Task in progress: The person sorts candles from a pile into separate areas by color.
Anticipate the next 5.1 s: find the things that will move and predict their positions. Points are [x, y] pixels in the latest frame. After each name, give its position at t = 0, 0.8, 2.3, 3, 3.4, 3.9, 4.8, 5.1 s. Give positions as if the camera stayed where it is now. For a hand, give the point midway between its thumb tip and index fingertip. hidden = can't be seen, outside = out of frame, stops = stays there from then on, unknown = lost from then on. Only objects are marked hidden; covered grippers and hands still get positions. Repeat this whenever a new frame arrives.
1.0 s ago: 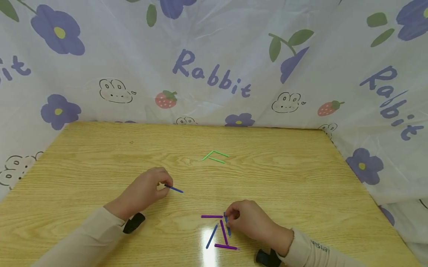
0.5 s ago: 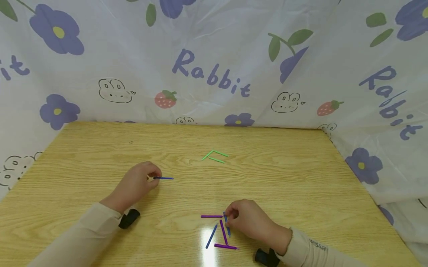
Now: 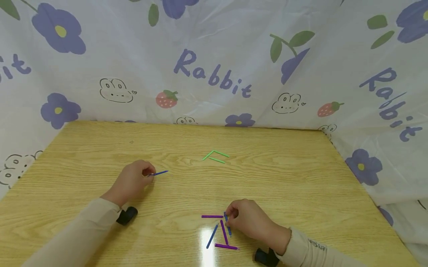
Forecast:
left hand: [151, 176] [145, 176] [147, 176] [147, 177] [148, 167] [155, 165] [188, 204] [195, 217]

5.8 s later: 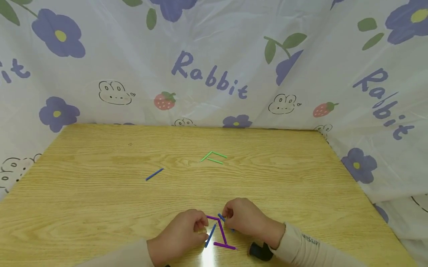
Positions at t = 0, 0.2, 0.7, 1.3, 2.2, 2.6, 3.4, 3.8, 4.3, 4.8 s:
blue candle: [226, 222] [226, 222] [225, 220] [223, 203] [203, 170] [194, 167] [183, 167] [178, 169] [173, 170] [172, 171]
right hand: [220, 219] [220, 220] [220, 219] [219, 202] [196, 169] [187, 165] [177, 165] [172, 167] [167, 169] [167, 170]

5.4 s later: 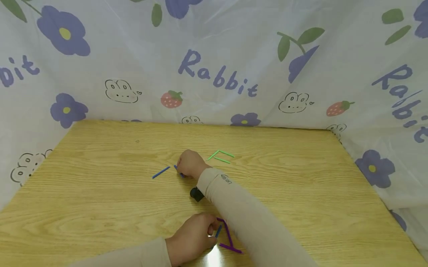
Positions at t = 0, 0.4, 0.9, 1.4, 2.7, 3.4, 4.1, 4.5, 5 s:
blue candle: [217, 236] [217, 235] [218, 237] [216, 236] [214, 235] [215, 235] [213, 234] [210, 230] [202, 217]
left hand: [211, 234] [211, 234] [210, 235] [209, 235] [209, 234] [208, 235] [207, 235] [203, 231] [195, 219]
right hand: [174, 170] [173, 170] [176, 166] [182, 164] [203, 172] [212, 187] [216, 201] [216, 205] [213, 209]

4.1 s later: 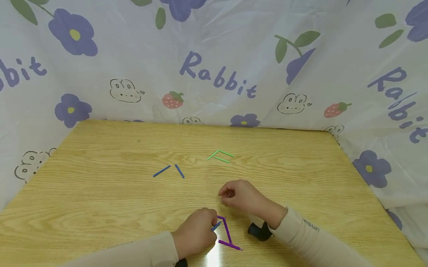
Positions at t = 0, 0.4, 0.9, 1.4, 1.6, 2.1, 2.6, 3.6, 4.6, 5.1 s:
blue candle: [212, 229] [210, 225] [202, 213] [188, 199] [184, 195] [175, 187] [170, 182] stops
left hand: [206, 230] [202, 226] [195, 214] [183, 201] [179, 197] [169, 188] [164, 184] [162, 181] stops
right hand: [215, 198] [215, 201] [213, 205] [210, 209] stops

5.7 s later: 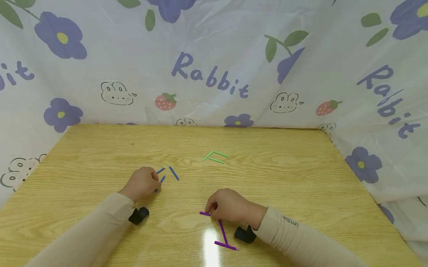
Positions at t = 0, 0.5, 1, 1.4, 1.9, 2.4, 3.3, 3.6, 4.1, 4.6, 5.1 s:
purple candle: [210, 214] [210, 214] [209, 214] [209, 214] [209, 214] [209, 213] [209, 214] [209, 214] [209, 213] [209, 208] [212, 204]
left hand: [154, 183] [155, 180] [169, 187] [178, 193] [190, 206] [201, 222] [208, 240] [211, 242] stops
right hand: [205, 213] [205, 214] [204, 213] [205, 212] [205, 213] [206, 212] [205, 211] [206, 212] [205, 211] [206, 207] [208, 202]

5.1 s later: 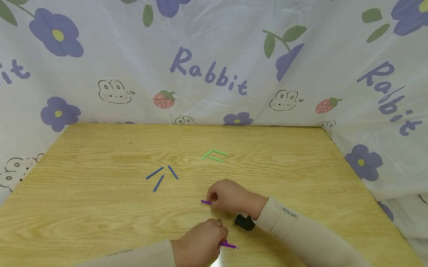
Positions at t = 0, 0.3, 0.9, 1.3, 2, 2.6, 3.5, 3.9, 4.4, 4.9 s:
purple candle: [211, 204] [217, 194] [237, 179] [250, 173] [260, 170] [263, 169] stops
right hand: [207, 202] [212, 193] [233, 178] [244, 173] [254, 169] [256, 170] [256, 171] [256, 171] [256, 171] [257, 168]

